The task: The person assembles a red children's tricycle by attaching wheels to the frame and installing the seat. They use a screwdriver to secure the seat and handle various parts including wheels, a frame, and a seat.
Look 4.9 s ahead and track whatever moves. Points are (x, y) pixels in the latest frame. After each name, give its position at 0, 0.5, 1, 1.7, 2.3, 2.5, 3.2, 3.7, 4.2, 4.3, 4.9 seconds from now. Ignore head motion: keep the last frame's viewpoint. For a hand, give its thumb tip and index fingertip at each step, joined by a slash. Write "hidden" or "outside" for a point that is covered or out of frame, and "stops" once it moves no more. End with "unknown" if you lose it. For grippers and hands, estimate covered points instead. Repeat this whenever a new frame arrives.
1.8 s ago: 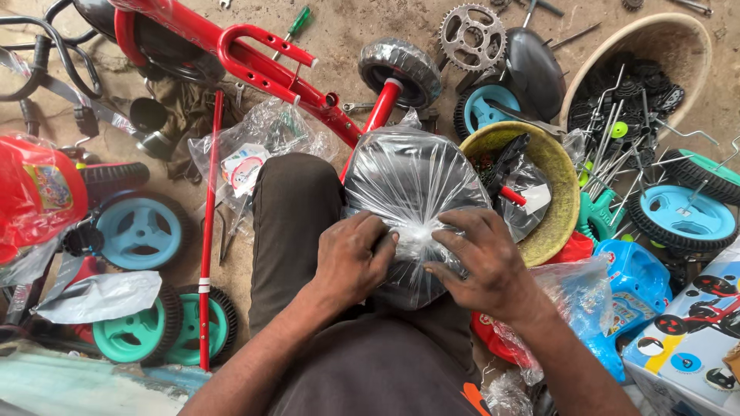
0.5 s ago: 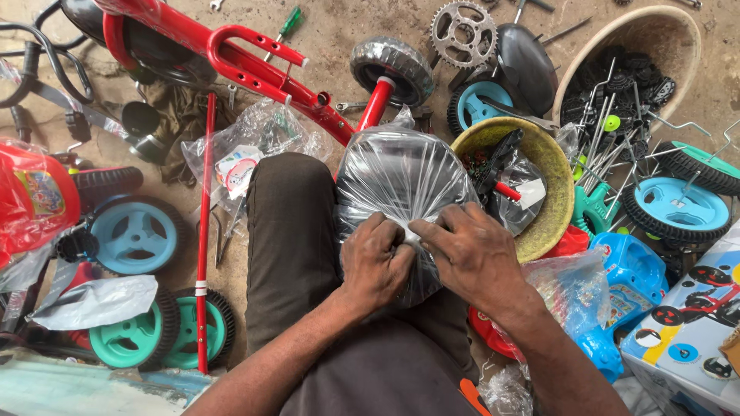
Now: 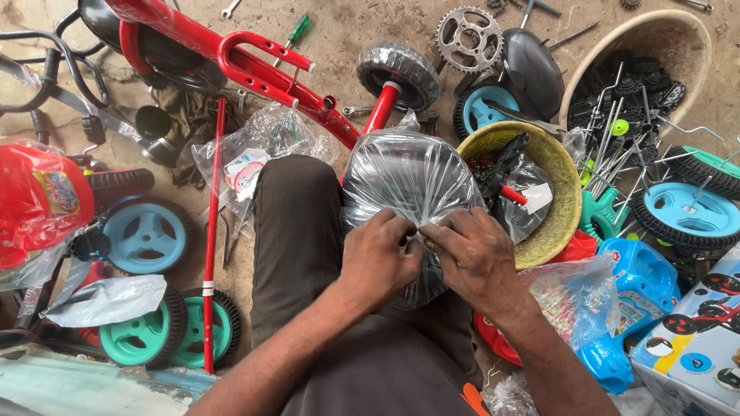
black plastic tricycle seat: (410, 214) (413, 211) (412, 216) (413, 211) (411, 215) (413, 214) (428, 216) (427, 224) (434, 234) (431, 232) (467, 71)
large clear plastic bag: (410, 202) (413, 203) (412, 207) (413, 204) (411, 205) (413, 207) (428, 217) (414, 227) (428, 236) (423, 231) (473, 55)
left hand: (414, 242)/(410, 231) (401, 243)/(392, 246) (409, 251)/(404, 241) (407, 247)/(404, 232) (404, 249)/(399, 231) (400, 244)/(395, 242) (389, 238)/(403, 208) (317, 162)/(299, 136) (414, 288)/(404, 285) (394, 269)/(390, 266) (323, 232)/(320, 195)
right hand: (434, 239)/(424, 226) (427, 242)/(427, 229) (438, 248)/(420, 233) (437, 248)/(416, 231) (426, 253)/(412, 232) (426, 250)/(411, 233) (436, 250)/(448, 220) (446, 344)/(449, 320) (491, 274)/(513, 234) (467, 273)/(487, 232) (346, 259)/(355, 233)

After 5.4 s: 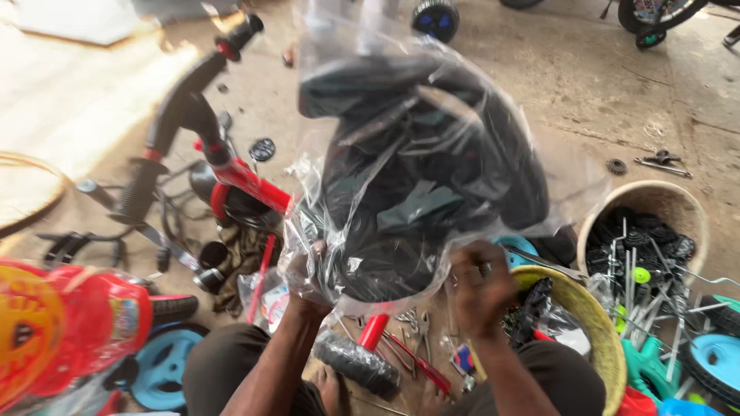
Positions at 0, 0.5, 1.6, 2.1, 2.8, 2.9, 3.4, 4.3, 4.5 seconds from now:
black plastic tricycle seat: (422, 173) (439, 173) (450, 160) (453, 171) (469, 227) (476, 248) (479, 259) (442, 209) (430, 209)
large clear plastic bag: (428, 156) (438, 151) (442, 142) (451, 159) (537, 225) (558, 241) (503, 240) (575, 288) (596, 302)
left hand: (314, 243)/(329, 230) (338, 234)/(348, 220) (356, 240)/(365, 233) (350, 239)/(354, 231) (386, 247)/(383, 236) (399, 258)/(392, 241) (407, 261)/(398, 241) (380, 235)/(368, 214) (372, 231)/(356, 213)
right hand: (456, 254)/(468, 248) (475, 223)/(489, 206) (441, 227)/(448, 196) (500, 240)/(503, 218) (684, 250)/(679, 236) (735, 236)/(722, 216) (572, 212)/(576, 189) unknown

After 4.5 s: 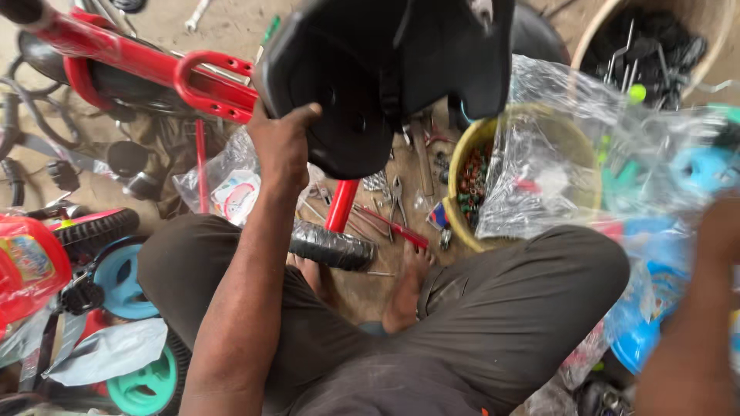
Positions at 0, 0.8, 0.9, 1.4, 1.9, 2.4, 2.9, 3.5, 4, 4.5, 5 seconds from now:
black plastic tricycle seat: (387, 69) (422, 53) (439, 81) (474, 343) (469, 328) (460, 325) (455, 324) (449, 323) (441, 331) (456, 313) (459, 319)
large clear plastic bag: (601, 162) (560, 197) stops
red screwdriver: (395, 229) (423, 238) (455, 278) (503, 356) (486, 362) (475, 351) (470, 344) (465, 329) (416, 307) (382, 312) (392, 316)
left hand: (314, 114)/(291, 92) (317, 115)/(306, 82) (315, 128)/(316, 95) (377, 286)/(387, 257) (365, 258)/(382, 265) (359, 259)/(374, 266) (355, 257)/(370, 263) (358, 273)/(366, 259) (363, 282)/(369, 263) (359, 276)/(366, 252) (361, 282)/(366, 260)
right hand: (636, 143)/(648, 109) (434, 246)/(436, 233) (490, 301)/(464, 257) (527, 409)/(522, 354) (509, 409)/(498, 348) (505, 394)/(487, 337) (508, 388)/(486, 342) (532, 381)/(492, 338) (495, 365)/(445, 311) (411, 386)/(416, 352) (415, 368)/(402, 319)

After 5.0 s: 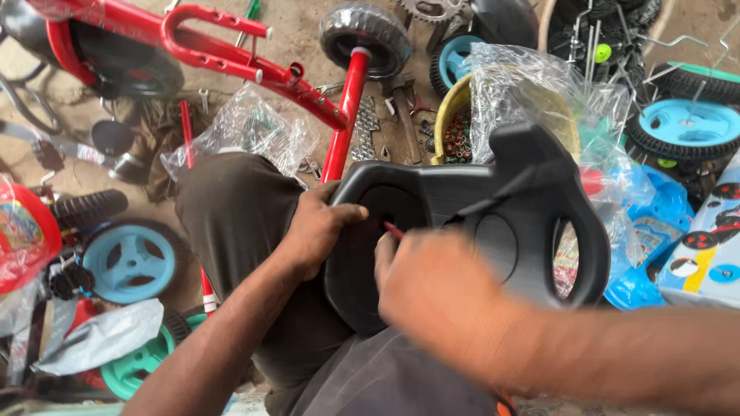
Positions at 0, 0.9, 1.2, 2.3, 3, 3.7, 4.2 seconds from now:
black plastic tricycle seat: (457, 237) (455, 254) (455, 240) (457, 238) (455, 235) (454, 238) (461, 242)
red screwdriver: (395, 232) hidden (462, 296) (497, 300) (454, 309) (405, 321) (406, 337)
right hand: (421, 279)/(404, 239) (487, 261)/(462, 218) (523, 292)/(486, 251) (538, 341)/(518, 304) (502, 345)/(471, 290) (445, 292)/(425, 251) (471, 290)/(445, 255)

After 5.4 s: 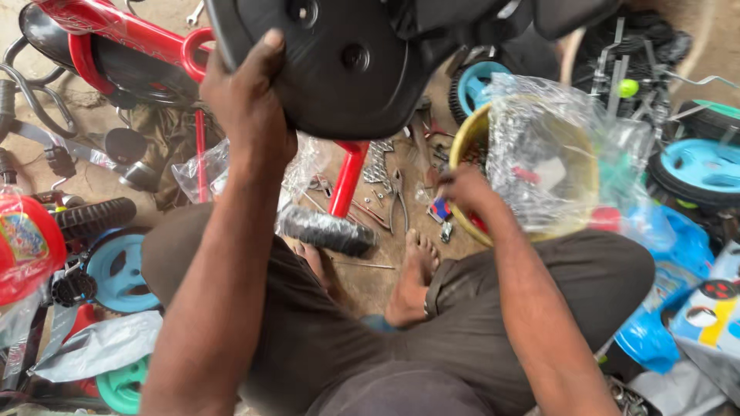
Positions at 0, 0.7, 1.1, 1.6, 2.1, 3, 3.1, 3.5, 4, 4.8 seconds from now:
black plastic tricycle seat: (405, 23) (382, 43) (383, 35) (411, 20) (395, 50) (424, 91) stops
red screwdriver: (474, 220) (430, 221) (430, 221) (430, 221) (430, 221) (430, 221) (430, 221) hidden hidden hidden
small clear plastic bag: hidden hidden hidden hidden hidden (675, 306) (675, 306) (675, 306) (595, 273) (673, 300)
small black knob: hidden hidden hidden hidden hidden hidden hidden (736, 140) (654, 192) (591, 179)
left hand: (268, 35)/(259, 25) (286, 44)/(262, 27) (286, 51)/(269, 40) (313, 48)/(297, 41) (347, 59)/(292, 45) (386, 109)/(386, 64) (413, 133)/(420, 98) (688, 173)/outside (668, 211)/(658, 204) (600, 192)/(594, 187)
right hand: (446, 191)/(440, 179) (381, 209)/(380, 207) (377, 199)/(376, 197) (380, 198)/(380, 195) (397, 211)/(393, 203) (548, 183)/(563, 165) (570, 185)/(585, 166) (681, 278)/(694, 280) (571, 329)/(584, 334) (589, 275)/(595, 270)

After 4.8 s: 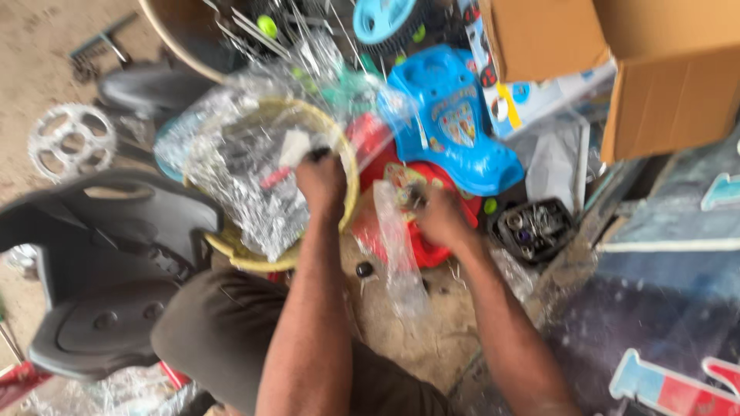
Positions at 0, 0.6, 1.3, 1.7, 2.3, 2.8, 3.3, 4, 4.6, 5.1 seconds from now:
large clear plastic bag: (254, 162) (254, 162) (236, 177) (255, 179) (245, 169) (249, 162) (247, 143) stops
small clear plastic bag: (397, 248) (330, 216) stops
small black tray of hardware: (534, 229) (534, 229) (534, 229) (534, 229) (534, 229) (534, 229) (521, 199) (518, 201) (460, 197) (458, 201)
small black knob: (318, 155) (304, 145) (224, 184) (240, 185) (239, 170) (250, 148) (454, 155) (436, 168) (427, 169) (426, 169)
left hand: (332, 158)/(331, 153) (315, 136)/(307, 139) (240, 168)/(215, 178) (254, 176)/(235, 182) (251, 154)/(248, 158) (266, 139)/(262, 139) (470, 162)/(460, 156) (447, 179)/(438, 173) (434, 179)/(429, 175) (433, 177)/(427, 175)
right hand: (407, 207)/(411, 192) (317, 185)/(315, 184) (375, 182)/(386, 168) (359, 201)/(365, 186) (286, 209)/(305, 188) (289, 239)/(290, 220) (521, 219)/(533, 216) (515, 218)/(512, 230) (466, 218)/(459, 216) (462, 223)/(455, 222)

